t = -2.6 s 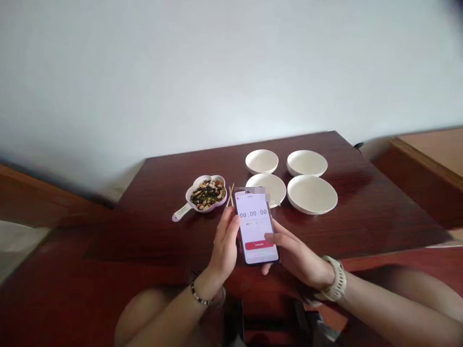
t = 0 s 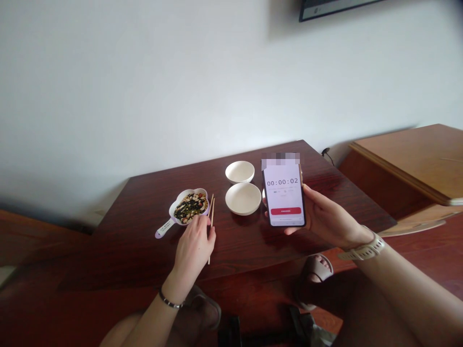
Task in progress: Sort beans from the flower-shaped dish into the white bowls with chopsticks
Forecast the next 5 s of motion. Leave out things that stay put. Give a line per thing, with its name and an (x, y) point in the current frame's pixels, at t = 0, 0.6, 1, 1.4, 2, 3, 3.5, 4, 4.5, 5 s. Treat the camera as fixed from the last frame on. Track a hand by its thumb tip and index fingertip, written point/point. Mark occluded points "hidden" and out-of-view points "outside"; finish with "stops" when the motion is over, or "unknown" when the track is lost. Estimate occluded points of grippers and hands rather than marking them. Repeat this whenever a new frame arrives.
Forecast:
black smartphone: (284, 191) (330, 158) (311, 169) (304, 166) stops
pair of wooden chopsticks: (211, 227) (210, 224) (207, 226) (205, 230) (210, 227) (272, 223) (265, 224) (270, 219) (258, 216) (247, 226)
flower-shaped dish with handle: (190, 206) (190, 206) (190, 206) (190, 206) (190, 206) (189, 209) (190, 209) (198, 222) (213, 239) (218, 237)
left hand: (210, 227)/(211, 229) (205, 231)/(210, 231) (202, 234)/(205, 237) (198, 240)/(200, 242) (211, 234)/(212, 234) (169, 222)/(167, 214) (163, 228)/(169, 236) (165, 237)/(164, 250) (176, 245)/(169, 261) (180, 239)/(175, 254)
right hand: (299, 187)/(275, 187) (327, 164)/(327, 153) (310, 168)/(316, 164) (303, 165)/(313, 158) unknown

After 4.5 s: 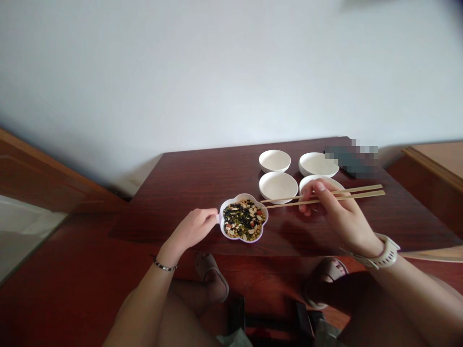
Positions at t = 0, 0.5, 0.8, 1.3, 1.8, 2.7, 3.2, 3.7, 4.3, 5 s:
pair of wooden chopsticks: (320, 199) (304, 207) (298, 208) (294, 209) (296, 208) (291, 209) (292, 209) (291, 210) (292, 210) (295, 209)
flower-shaped dish with handle: (243, 218) (247, 218) (249, 219) (250, 220) stops
left hand: (217, 215)/(210, 227) (221, 211)/(215, 223) (221, 214)/(215, 225) (222, 213)/(216, 225) (224, 213)/(219, 225) stops
right hand: (315, 185)/(307, 201) (296, 197)/(290, 212) (290, 199)/(285, 215) (286, 199)/(281, 213) (290, 197)/(284, 213) (284, 199)/(279, 213) (287, 198)/(281, 213) (285, 200)/(279, 214) (287, 199)/(281, 214) (288, 197)/(283, 213)

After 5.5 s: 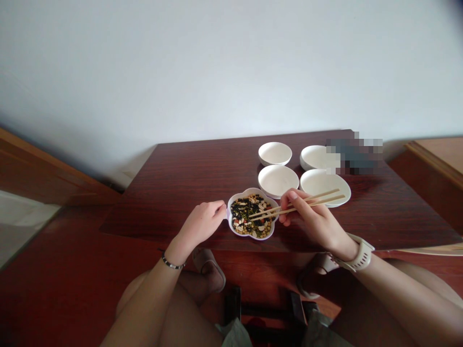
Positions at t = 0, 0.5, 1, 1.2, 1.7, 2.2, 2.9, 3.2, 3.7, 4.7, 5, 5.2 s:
pair of wooden chopsticks: (296, 205) (296, 206) (296, 205) (296, 206) (295, 206) (294, 208) (302, 203) (300, 203) (297, 204) (298, 204) (310, 197) (339, 183)
right hand: (291, 193)/(283, 210) (290, 195)/(282, 210) (291, 194)/(284, 210) (290, 195)/(283, 210) (290, 195)/(282, 211) (289, 196)/(281, 211) (295, 191)/(287, 207) (294, 192)/(286, 206) (292, 192)/(285, 206) (292, 192)/(285, 207) (305, 184)/(296, 199) (330, 168)/(318, 183)

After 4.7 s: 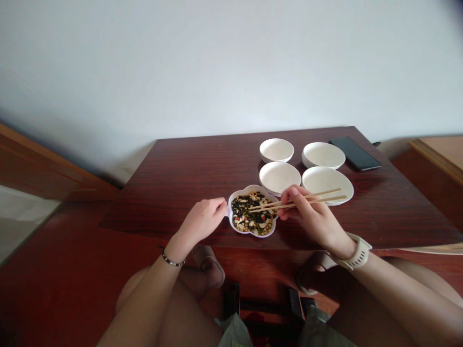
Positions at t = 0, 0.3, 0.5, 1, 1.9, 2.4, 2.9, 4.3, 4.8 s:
pair of wooden chopsticks: (297, 201) (309, 195) (340, 181) (337, 180) (298, 201) (296, 203) (300, 202) (333, 178) (332, 180)
flower-shaped dish with handle: (254, 211) (252, 212) (249, 214) (248, 214) (253, 211) (254, 211) (254, 211) (246, 217) (247, 216)
left hand: (225, 205)/(220, 217) (223, 205)/(219, 218) (220, 208)/(215, 220) (220, 208)/(214, 220) (224, 205)/(220, 218) (225, 205)/(221, 217) (225, 205)/(220, 217) (218, 210)/(211, 222) (219, 210)/(214, 223)
right hand: (291, 189)/(284, 204) (305, 181)/(295, 196) (331, 165)/(318, 180) (329, 164)/(317, 179) (293, 189)/(285, 203) (288, 193)/(283, 207) (291, 189)/(285, 206) (334, 162)/(327, 173) (329, 164)/(321, 176)

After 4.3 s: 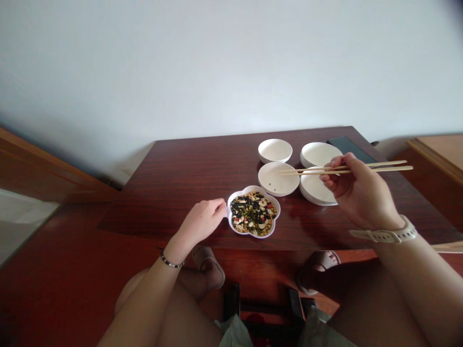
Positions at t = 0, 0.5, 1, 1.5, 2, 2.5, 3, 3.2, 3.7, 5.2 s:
pair of wooden chopsticks: (344, 170) (343, 171) (322, 186) (311, 194) (311, 195) (314, 194) (315, 195) (324, 187) (358, 170) (323, 187)
flower-shaped dish with handle: (253, 212) (255, 212) (259, 207) stops
left hand: (224, 206)/(218, 218) (226, 205)/(221, 218) (230, 202)/(225, 215) stops
right hand: (345, 153)/(338, 165) (340, 156)/(331, 168) (315, 171)/(307, 189) (303, 181)/(297, 198) (302, 183)/(295, 200) (304, 182)/(297, 199) (304, 182)/(298, 200) (314, 174)/(306, 192) (349, 154)/(336, 169) (311, 175)/(304, 192)

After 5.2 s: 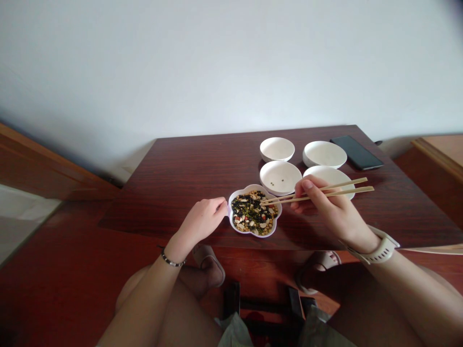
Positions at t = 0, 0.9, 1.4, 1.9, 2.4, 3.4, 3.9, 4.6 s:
pair of wooden chopsticks: (315, 194) (419, 181) (374, 185) (326, 194) (327, 196) (322, 199) (332, 191) (330, 184)
right hand: (303, 182)/(297, 198) (424, 165)/(410, 177) (360, 170)/(345, 186) (312, 185)/(306, 201) (311, 188)/(307, 203) (306, 191)/(303, 206) (321, 177)/(314, 194) (332, 168)/(330, 182)

